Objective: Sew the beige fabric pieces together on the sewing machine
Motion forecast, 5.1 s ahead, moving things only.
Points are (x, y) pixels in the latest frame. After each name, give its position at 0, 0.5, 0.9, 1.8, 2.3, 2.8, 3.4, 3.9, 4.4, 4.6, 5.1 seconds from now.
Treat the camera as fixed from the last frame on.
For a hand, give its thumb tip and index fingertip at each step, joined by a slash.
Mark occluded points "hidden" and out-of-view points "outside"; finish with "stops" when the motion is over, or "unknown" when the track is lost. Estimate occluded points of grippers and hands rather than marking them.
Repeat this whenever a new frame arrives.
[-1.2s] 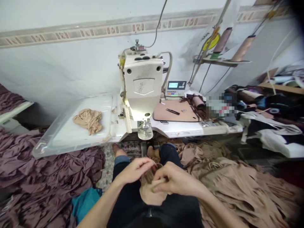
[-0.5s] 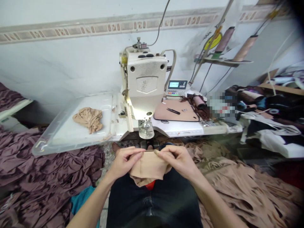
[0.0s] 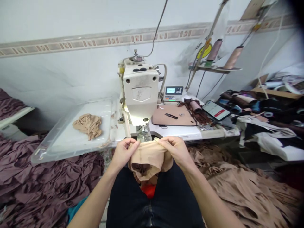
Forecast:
beige fabric piece: (150, 158) (154, 148) (151, 158) hidden hidden hidden hidden hidden hidden hidden hidden
beige fabric piece: hidden hidden hidden (116, 149) (150, 167) (150, 179) (147, 163) (147, 152) (147, 149) (141, 150) (139, 154)
left hand: (139, 142)/(137, 146) (141, 130)/(136, 130) (128, 139)/(129, 139) (117, 145)/(116, 141) (137, 162)/(138, 157) (147, 172)/(146, 178) (138, 149)/(140, 151) (139, 134)/(135, 134) (136, 133)/(133, 134) (130, 140)/(127, 142) (130, 146)/(130, 149)
right hand: (157, 140)/(158, 146) (159, 132)/(161, 138) (167, 153)/(173, 165) unknown

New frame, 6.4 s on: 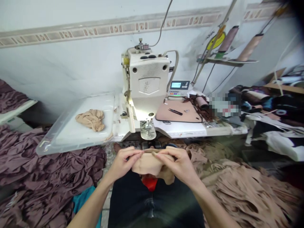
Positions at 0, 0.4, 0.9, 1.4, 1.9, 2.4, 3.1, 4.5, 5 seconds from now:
beige fabric piece: (151, 165) (152, 156) (155, 145) (155, 155) (161, 158) hidden hidden hidden hidden
beige fabric piece: hidden hidden hidden hidden hidden (103, 150) (144, 167) (150, 157) (151, 148)
left hand: (140, 154)/(144, 155) (142, 139)/(141, 143) (144, 126)/(139, 126) (124, 132)/(124, 131) (94, 129)/(92, 131) (112, 139)/(110, 135) (143, 159)/(143, 155) (142, 139)/(142, 143) (144, 127)/(139, 127)
right hand: (157, 154)/(156, 159) (161, 139)/(160, 143) (162, 128)/(162, 131) (171, 155)/(175, 166) (182, 163)/(182, 167) unknown

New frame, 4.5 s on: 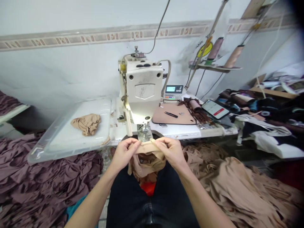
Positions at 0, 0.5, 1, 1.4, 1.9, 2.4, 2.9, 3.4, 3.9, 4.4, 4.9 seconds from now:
beige fabric piece: (147, 160) (148, 150) (145, 152) (140, 148) (156, 172) (152, 187) (148, 170) (148, 157) (150, 146) (153, 160) (157, 159)
left hand: (139, 142)/(140, 146) (141, 130)/(136, 130) (133, 134)/(130, 133) (130, 143)/(129, 141) (143, 172)/(140, 175) (150, 177)/(146, 181) (141, 157)/(145, 159) (141, 141)/(138, 145) (141, 129)/(136, 129) (112, 136)/(113, 136) (86, 134)/(84, 136)
right hand: (153, 141)/(153, 146) (155, 130)/(155, 136) (159, 138)/(158, 139) (139, 154)/(136, 151) (155, 173)/(158, 174) (155, 175)/(156, 181) (154, 155)/(157, 164) (154, 138)/(156, 144) (156, 128)/(158, 136) (166, 162)/(167, 171) (174, 163)/(174, 168)

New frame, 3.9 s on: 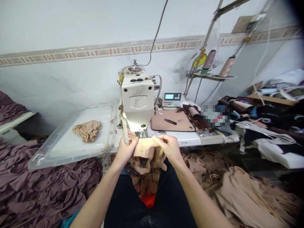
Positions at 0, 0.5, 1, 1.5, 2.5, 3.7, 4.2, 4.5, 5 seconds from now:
beige fabric piece: (147, 154) (151, 168) (155, 168) hidden hidden hidden hidden hidden hidden
beige fabric piece: hidden hidden hidden (95, 174) (151, 192) (145, 177) (145, 162) (146, 155) (143, 158)
left hand: (139, 137)/(134, 136) (111, 143)/(112, 143) (86, 140)/(84, 143) (89, 143)/(87, 145) (144, 182)/(143, 184) (136, 158)/(140, 161) (139, 143)/(134, 145) (139, 137)/(134, 136) (131, 140)/(128, 141)
right hand: (153, 136)/(156, 143) (163, 171)/(165, 180) (171, 172)/(172, 177) (179, 174)/(180, 173) (143, 178)/(144, 171) (148, 157)/(149, 164) (149, 143)/(152, 148) (150, 137)/(153, 143) (157, 144)/(157, 145)

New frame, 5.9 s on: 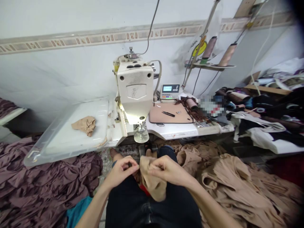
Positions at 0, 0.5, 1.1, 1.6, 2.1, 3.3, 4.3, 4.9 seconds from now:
beige fabric piece: (152, 179) (151, 182) (147, 166) (147, 152) (143, 151) hidden hidden hidden
beige fabric piece: (85, 125) (85, 125) (85, 125) (85, 125) (85, 125) (114, 154) (145, 182) (142, 169)
left hand: (140, 168)/(139, 169) (145, 172)/(144, 174) (136, 150)/(137, 153) (137, 134)/(132, 133) (131, 132)/(129, 132) (113, 145)/(113, 151) (144, 172)/(142, 177) (134, 160)/(140, 155)
right hand: (147, 173)/(163, 177) (153, 169)/(155, 175) (150, 147)/(151, 153) (152, 133)/(154, 139) (155, 141)/(158, 149) unknown

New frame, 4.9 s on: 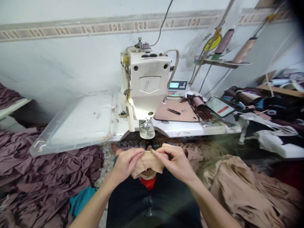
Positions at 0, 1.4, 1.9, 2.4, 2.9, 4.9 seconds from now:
beige fabric piece: (148, 165) (150, 143) (143, 145) (143, 151) (158, 194) (182, 176)
left hand: (139, 155)/(144, 151) (144, 125)/(138, 125) (130, 132)/(127, 136) (134, 143)/(136, 147) (159, 183)/(157, 178) (149, 155)/(148, 157)
right hand: (154, 151)/(157, 160) (157, 126)/(159, 132) (162, 140)/(160, 146) (146, 146)/(144, 153) (156, 188)/(165, 190) (177, 109)/(177, 108)

